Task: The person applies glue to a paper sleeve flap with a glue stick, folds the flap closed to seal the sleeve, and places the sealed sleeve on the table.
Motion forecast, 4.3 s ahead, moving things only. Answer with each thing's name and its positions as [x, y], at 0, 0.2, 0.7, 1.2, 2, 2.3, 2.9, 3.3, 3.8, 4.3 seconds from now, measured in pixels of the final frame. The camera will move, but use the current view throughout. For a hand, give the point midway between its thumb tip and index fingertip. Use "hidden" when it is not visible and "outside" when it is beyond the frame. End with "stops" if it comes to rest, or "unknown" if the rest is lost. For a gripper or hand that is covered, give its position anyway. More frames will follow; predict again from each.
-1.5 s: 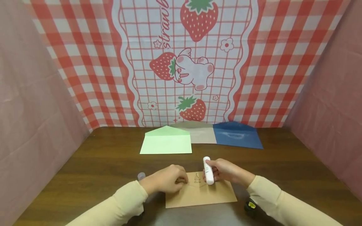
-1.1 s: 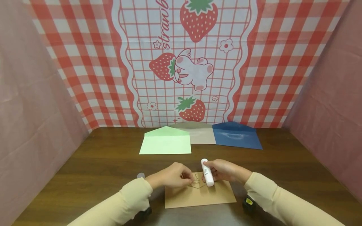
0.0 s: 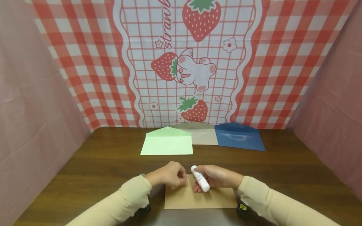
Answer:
white glue stick: [200, 178] [200, 178] [208, 175] [212, 174] [217, 175] [213, 172] [203, 177] [206, 174] [211, 172] [219, 171]
left hand: [188, 182] [186, 183] [184, 182] [194, 187] [192, 183] [190, 183] [189, 182] [184, 177] [181, 179] [179, 180]
right hand: [197, 175] [197, 173] [204, 169] [208, 170] [213, 170] [209, 168] [200, 173] [204, 170] [209, 167] [216, 166]

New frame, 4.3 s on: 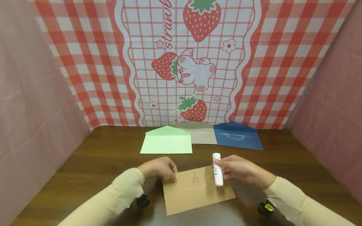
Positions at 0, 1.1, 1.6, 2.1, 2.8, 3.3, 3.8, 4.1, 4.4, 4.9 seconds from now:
brown paper envelope: [197, 190] hidden hidden [104, 165] stops
light green envelope: [167, 141] [167, 141] [167, 141] [167, 141] [167, 141] [168, 141] [171, 145] [176, 150] [187, 161] [199, 178]
white glue stick: [218, 169] [224, 179] [224, 177] [220, 176] [217, 175] [219, 175] [218, 174] [215, 173] [214, 173] [210, 169]
right hand: [215, 164] [221, 173] [221, 172] [219, 171] [216, 170] [218, 169] [216, 168] [214, 168] [213, 166] [210, 163]

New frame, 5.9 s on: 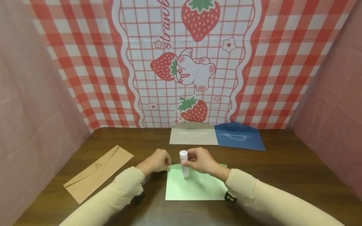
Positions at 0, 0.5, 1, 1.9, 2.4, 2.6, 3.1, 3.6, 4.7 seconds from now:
white glue stick: [184, 164] [180, 164] [179, 165] [196, 166] [208, 165] [212, 165] [223, 165] [211, 163] [179, 166]
right hand: [186, 161] [181, 161] [180, 162] [197, 162] [209, 162] [212, 162] [223, 161] [211, 161] [179, 164]

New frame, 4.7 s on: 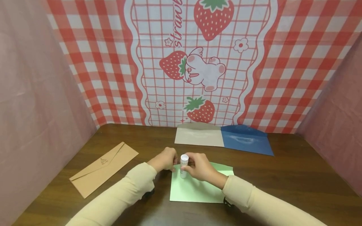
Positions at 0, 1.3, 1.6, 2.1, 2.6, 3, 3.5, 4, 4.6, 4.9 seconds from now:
white glue stick: [184, 166] [216, 168] [219, 168] [220, 166] [190, 165] [187, 165] [196, 166] [209, 167] [217, 168] [222, 168]
right hand: [185, 164] [216, 166] [220, 166] [220, 163] [191, 163] [188, 163] [197, 164] [210, 164] [217, 165] [223, 165]

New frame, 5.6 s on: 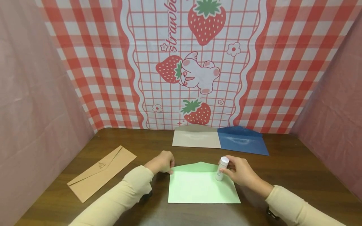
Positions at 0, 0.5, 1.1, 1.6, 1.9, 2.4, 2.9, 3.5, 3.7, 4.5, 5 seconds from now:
white glue stick: [222, 169] [222, 168] [225, 164] [223, 157] [219, 156] [215, 157] [215, 169] [214, 170] [212, 170] [205, 175] [208, 171]
left hand: [176, 171] [176, 171] [176, 171] [175, 170] [190, 163] [193, 155] [194, 166] [196, 177] [196, 179] [192, 176] [191, 176]
right hand: [223, 166] [223, 166] [225, 161] [221, 150] [216, 148] [210, 151] [210, 167] [209, 169] [207, 169] [201, 172] [204, 168]

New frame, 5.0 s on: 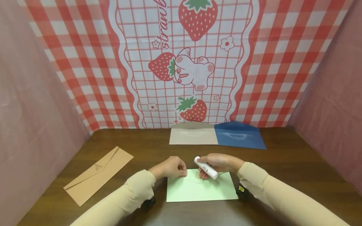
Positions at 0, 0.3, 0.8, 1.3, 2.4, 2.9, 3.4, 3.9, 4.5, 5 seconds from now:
white glue stick: [206, 168] [210, 167] [212, 168] [207, 170] [207, 174] [207, 174] [217, 169] [217, 169] [225, 169] [232, 172]
left hand: [189, 174] [188, 174] [197, 176] [197, 176] [189, 175] [194, 175] [193, 176] [184, 169] [180, 176] [177, 173]
right hand: [201, 166] [205, 166] [206, 166] [202, 167] [202, 171] [203, 170] [212, 166] [212, 165] [219, 165] [225, 166]

